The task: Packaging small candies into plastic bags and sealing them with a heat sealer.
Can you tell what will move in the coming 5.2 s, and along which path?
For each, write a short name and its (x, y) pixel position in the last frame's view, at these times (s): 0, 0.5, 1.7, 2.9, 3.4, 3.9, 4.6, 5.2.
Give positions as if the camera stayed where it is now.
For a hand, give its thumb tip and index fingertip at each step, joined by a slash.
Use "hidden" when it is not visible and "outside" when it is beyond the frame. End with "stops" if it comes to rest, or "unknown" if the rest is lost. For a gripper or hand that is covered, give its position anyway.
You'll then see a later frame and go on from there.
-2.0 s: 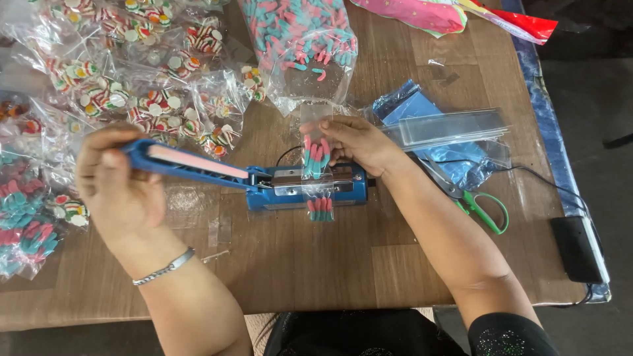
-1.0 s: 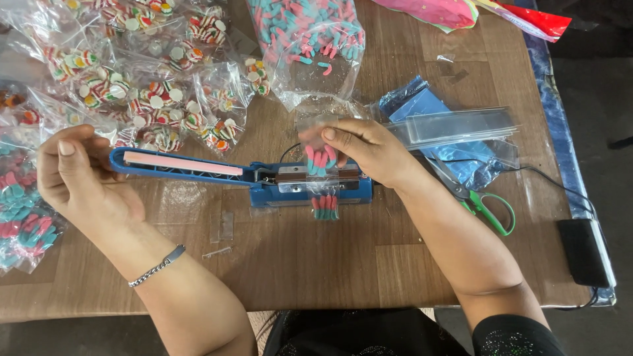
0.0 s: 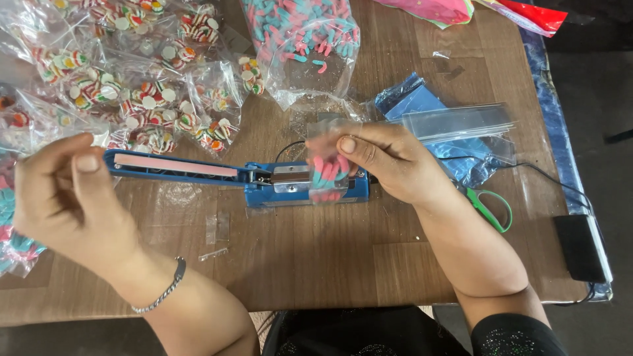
blue heat sealer lever arm: (174, 167) (174, 167) (174, 167) (174, 167) (174, 163) (304, 168) (301, 173) (302, 174)
small clear packet of pink and blue gummies: (328, 172) (321, 184) (329, 251) (318, 216) (318, 215) (321, 221) stops
left hand: (82, 150)/(85, 139) (246, 192)/(233, 148) (336, 273)/(332, 259) (266, 241)/(261, 212) (119, 156)/(122, 127) (350, 171)/(344, 169) (333, 172)/(343, 173) (360, 173)/(353, 168)
right hand: (343, 144)/(312, 143) (330, 164)/(300, 164) (327, 241)/(329, 241) (313, 158)/(318, 163) (312, 157)/(318, 166) (327, 161)/(317, 162) (326, 160)/(308, 161) (317, 160)/(313, 165)

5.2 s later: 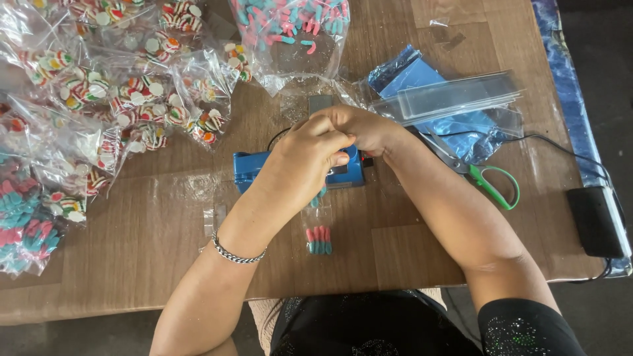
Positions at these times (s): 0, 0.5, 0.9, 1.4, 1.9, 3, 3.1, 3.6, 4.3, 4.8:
blue heat sealer lever arm: (295, 161) (296, 162) (294, 162) (295, 163) (303, 156) (161, 163) stops
left hand: (353, 157)/(346, 151) (353, 156)/(346, 151) (353, 157)/(348, 150) (353, 157)/(349, 151) (339, 156)/(343, 137) (42, 160)/(89, 134) (23, 147)/(66, 129) (57, 132)/(66, 127) (78, 124)/(86, 123) (94, 126)/(96, 117)
right hand: (305, 146)/(303, 151) (306, 142)/(302, 148) (304, 145)/(298, 148) (307, 146)/(300, 148) (309, 143)/(299, 148) (311, 144)/(311, 144) (310, 147)/(309, 146) (306, 157)/(306, 156) (307, 160)/(308, 161) (307, 166)/(309, 166)

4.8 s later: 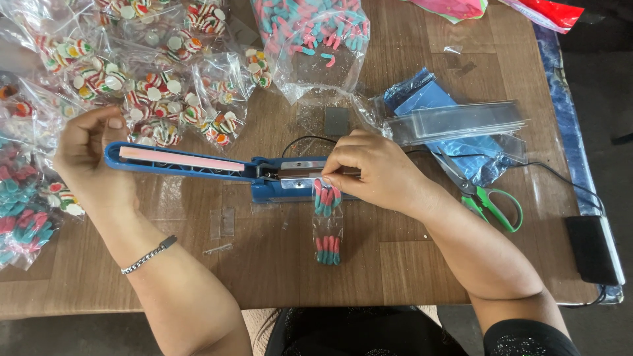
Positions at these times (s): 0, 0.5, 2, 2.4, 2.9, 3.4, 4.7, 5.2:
small clear packet of pink and blue gummies: (327, 218) (327, 218) (386, 206) (397, 200) (348, 150) (347, 163) (360, 154) (362, 153)
green-handled scissors: (479, 195) (479, 195) (479, 195) (481, 201) (510, 208) (431, 197) (405, 183) (404, 182)
left hand: (115, 119)/(118, 110) (117, 119)/(121, 111) (381, 200)/(375, 201) (396, 169)/(399, 188) (343, 122)/(343, 133) (351, 137)/(350, 153) (366, 151)/(362, 166) (365, 149)/(364, 163)
right hand: (326, 176)/(327, 176) (325, 177)/(327, 179) (442, 194)/(446, 154) (485, 231)/(502, 207) (510, 235)/(499, 219) (430, 238)/(452, 186) (426, 203)/(425, 172) (425, 196)/(431, 173)

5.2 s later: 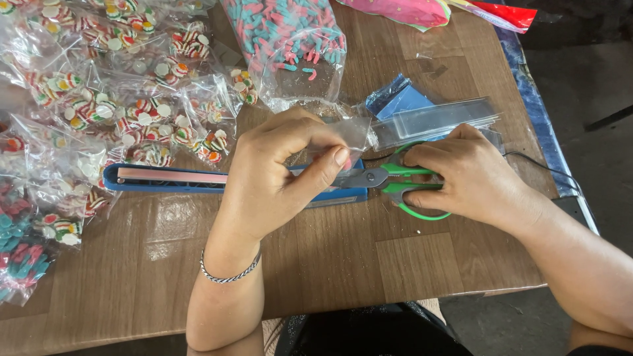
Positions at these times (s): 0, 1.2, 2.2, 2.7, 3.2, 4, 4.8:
small clear packet of pink and blue gummies: (341, 150) (329, 243) (316, 235) (331, 229) (323, 235) stops
green-handled scissors: (389, 180) (448, 155) (412, 198) (397, 221) (398, 219) (399, 223) (396, 216)
left hand: (343, 147)/(344, 159) (338, 233)/(336, 237) (323, 262)/(309, 243) (337, 254)/(321, 237) stops
right hand: (410, 191)/(413, 169) (440, 175)/(441, 161) (412, 226)/(418, 204) (400, 256)/(400, 220) (402, 252)/(421, 218) (406, 249)/(415, 214) (399, 244)/(414, 211)

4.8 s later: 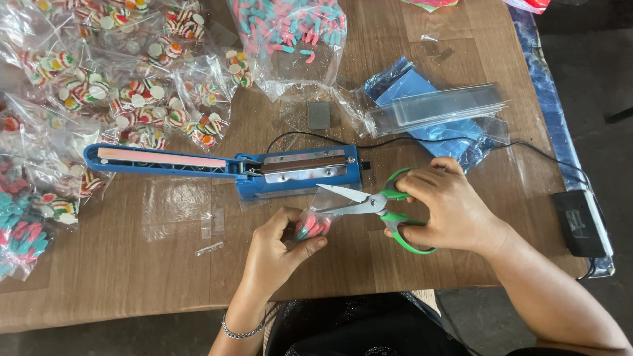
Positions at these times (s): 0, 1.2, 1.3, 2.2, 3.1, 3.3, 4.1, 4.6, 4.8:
small clear packet of pink and blue gummies: (314, 223) (317, 224) (316, 224) (317, 229) (294, 226) (261, 246) hidden hidden hidden
green-handled scissors: (386, 205) (388, 205) (388, 204) (387, 209) (418, 156) (422, 160) (418, 155) (412, 175) (446, 152)
left hand: (324, 241)/(309, 225) (325, 242)/(311, 228) (325, 242)/(310, 227) (327, 247)/(313, 233) (300, 252)/(289, 237) (267, 273)/(244, 265) unknown
right hand: (388, 233)/(404, 200) (406, 212)/(414, 205) (398, 214)/(416, 206) (383, 230)/(413, 213) (406, 179)/(427, 173) (415, 176)/(440, 174) (416, 174)/(437, 166) (429, 192)/(432, 167) (455, 185)/(468, 154)

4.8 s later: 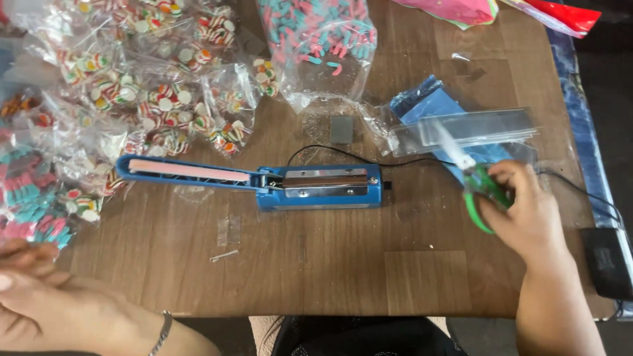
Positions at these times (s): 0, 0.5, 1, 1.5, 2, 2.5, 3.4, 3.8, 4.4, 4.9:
green-handled scissors: (472, 173) (449, 225) (450, 212) stops
stack of clear plastic bags: (471, 129) (471, 129) (471, 129) (479, 125) (479, 127) stops
single empty clear plastic bag: hidden hidden hidden hidden hidden hidden (461, 120) (462, 118) (444, 143) (388, 145)
left hand: (0, 280)/(52, 278) (182, 244)/(187, 239) (281, 228)/(283, 220) (314, 227)/(318, 208) (372, 190)/(375, 166) (344, 181)/(343, 162) (350, 157)/(351, 144) (356, 158)/(355, 142) (409, 174)/(400, 162) (365, 122)/(345, 150)
right hand: (477, 206)/(494, 175) (462, 247)/(466, 220) (478, 146)/(481, 133) (444, 118)/(441, 113) (447, 104)/(445, 107) (446, 101)/(437, 99) (439, 105)/(432, 96) (445, 92)/(441, 86) (409, 154)/(412, 148) (392, 187)/(393, 163)

